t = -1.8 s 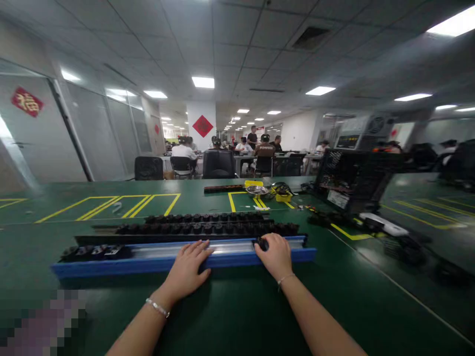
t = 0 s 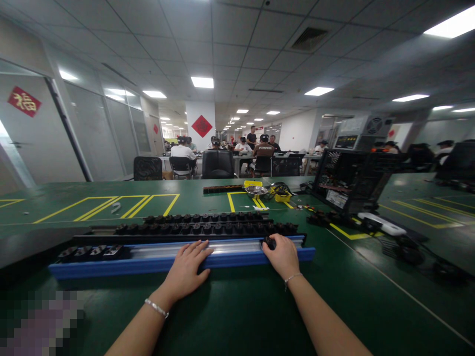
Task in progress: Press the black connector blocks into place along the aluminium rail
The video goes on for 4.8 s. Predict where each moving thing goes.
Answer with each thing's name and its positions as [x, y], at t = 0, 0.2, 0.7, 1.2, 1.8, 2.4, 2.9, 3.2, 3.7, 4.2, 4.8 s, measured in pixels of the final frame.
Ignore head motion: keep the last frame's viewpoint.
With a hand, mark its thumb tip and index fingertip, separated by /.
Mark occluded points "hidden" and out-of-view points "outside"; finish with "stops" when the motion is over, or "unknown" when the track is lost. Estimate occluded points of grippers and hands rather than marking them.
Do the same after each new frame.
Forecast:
right hand: [266, 243]/[269, 242] [266, 243]/[269, 242] [267, 242]/[271, 242] [268, 242]/[271, 242] [268, 242]/[272, 242] [272, 241]/[275, 240] [272, 241]/[276, 240] stops

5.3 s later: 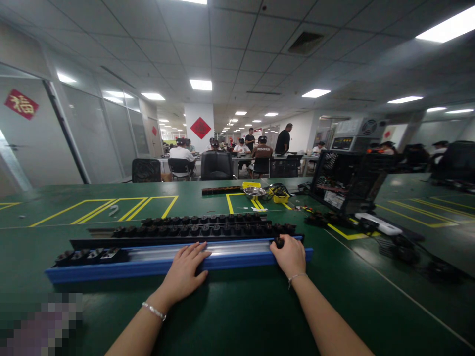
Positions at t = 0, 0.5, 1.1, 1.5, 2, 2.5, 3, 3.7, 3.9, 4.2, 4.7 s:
black connector block: [278, 241] [281, 241] [283, 241] [283, 241] [286, 241] [288, 241] [290, 241] [291, 242] [291, 241] [293, 241] [296, 241]
right hand: [276, 243]/[279, 240] [277, 242]/[280, 239] [279, 242]/[282, 238] [279, 242]/[283, 239] [281, 242]/[286, 239] [284, 242]/[287, 238] [285, 242]/[289, 239] [285, 242]/[289, 240] [285, 243]/[290, 239] [288, 242]/[293, 239] [292, 242]/[296, 238]

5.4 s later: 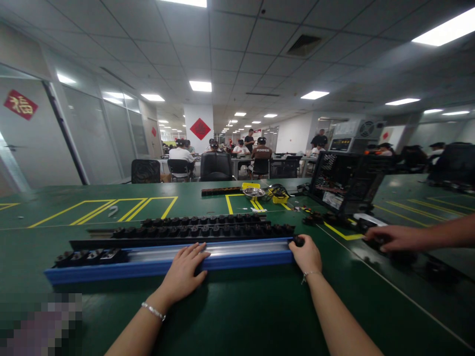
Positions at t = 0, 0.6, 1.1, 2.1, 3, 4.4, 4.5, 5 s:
black connector block: [298, 241] [302, 240] [303, 241] [311, 242] [312, 243] [336, 257] stops
left hand: [203, 271]/[211, 254] [202, 272]/[210, 254] [203, 271]/[210, 254] [202, 272]/[210, 255] [202, 271]/[210, 255] [142, 251]/[126, 249] [141, 250]/[126, 250] [128, 253]/[109, 250]
right hand: [293, 242]/[297, 237] [296, 242]/[302, 236] [297, 241]/[302, 237] [306, 241]/[310, 238] [308, 240]/[314, 239] [264, 247]/[269, 259] [265, 247]/[270, 260] [261, 254]/[268, 260]

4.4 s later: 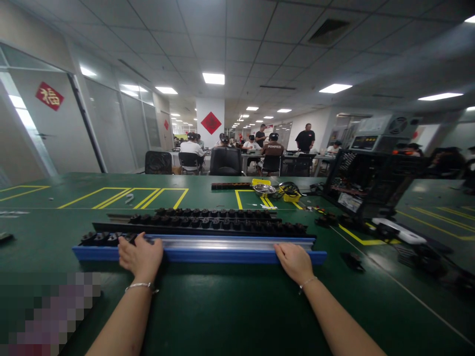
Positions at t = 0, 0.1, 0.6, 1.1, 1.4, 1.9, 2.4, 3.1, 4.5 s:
black connector block: [134, 239] [134, 240] [136, 239] [142, 240] [148, 239] [152, 239] [159, 239] [164, 240] [173, 239]
left hand: [156, 238]/[142, 235] [155, 237]/[142, 235] [144, 239]/[127, 234] [148, 237]/[134, 237] [155, 236]/[141, 237] [159, 237]/[145, 236] [165, 237]/[153, 235] [168, 237]/[157, 235] [177, 238]/[166, 234]

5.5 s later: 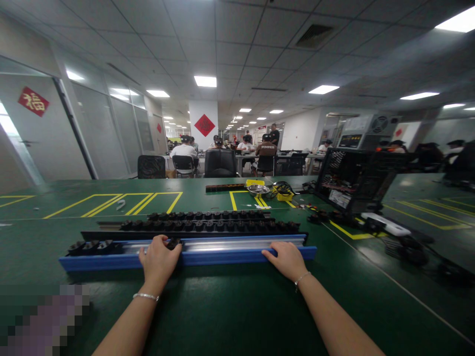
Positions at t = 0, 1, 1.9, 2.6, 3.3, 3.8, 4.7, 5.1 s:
black connector block: [173, 243] [179, 244] [189, 245] [192, 244] [195, 245] [201, 245] [208, 245] [212, 244]
left hand: [178, 242]/[167, 239] [184, 241]/[175, 238] [183, 241]/[181, 245] [182, 243]/[181, 247] [186, 244]/[186, 246] [191, 245]/[191, 245] [199, 250]/[202, 246] [202, 253]/[206, 246]

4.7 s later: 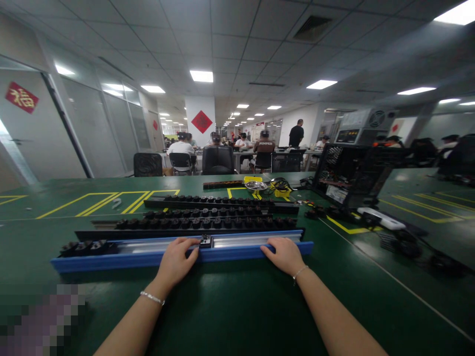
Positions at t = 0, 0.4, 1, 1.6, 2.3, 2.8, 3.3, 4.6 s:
black connector block: [206, 242] [209, 242] [214, 241] [217, 241] [223, 239] [224, 239] [226, 240] [237, 240]
left hand: [196, 248]/[199, 243] [199, 250]/[203, 243] [205, 253]/[209, 243] [208, 254]/[213, 243] [211, 264]/[219, 244] stops
right hand: [262, 245]/[269, 251] [263, 245]/[267, 249] [238, 252]/[233, 239] [223, 259]/[218, 240] [229, 259]/[221, 242] [230, 258]/[222, 242] [230, 260]/[223, 242] [238, 251]/[231, 238]

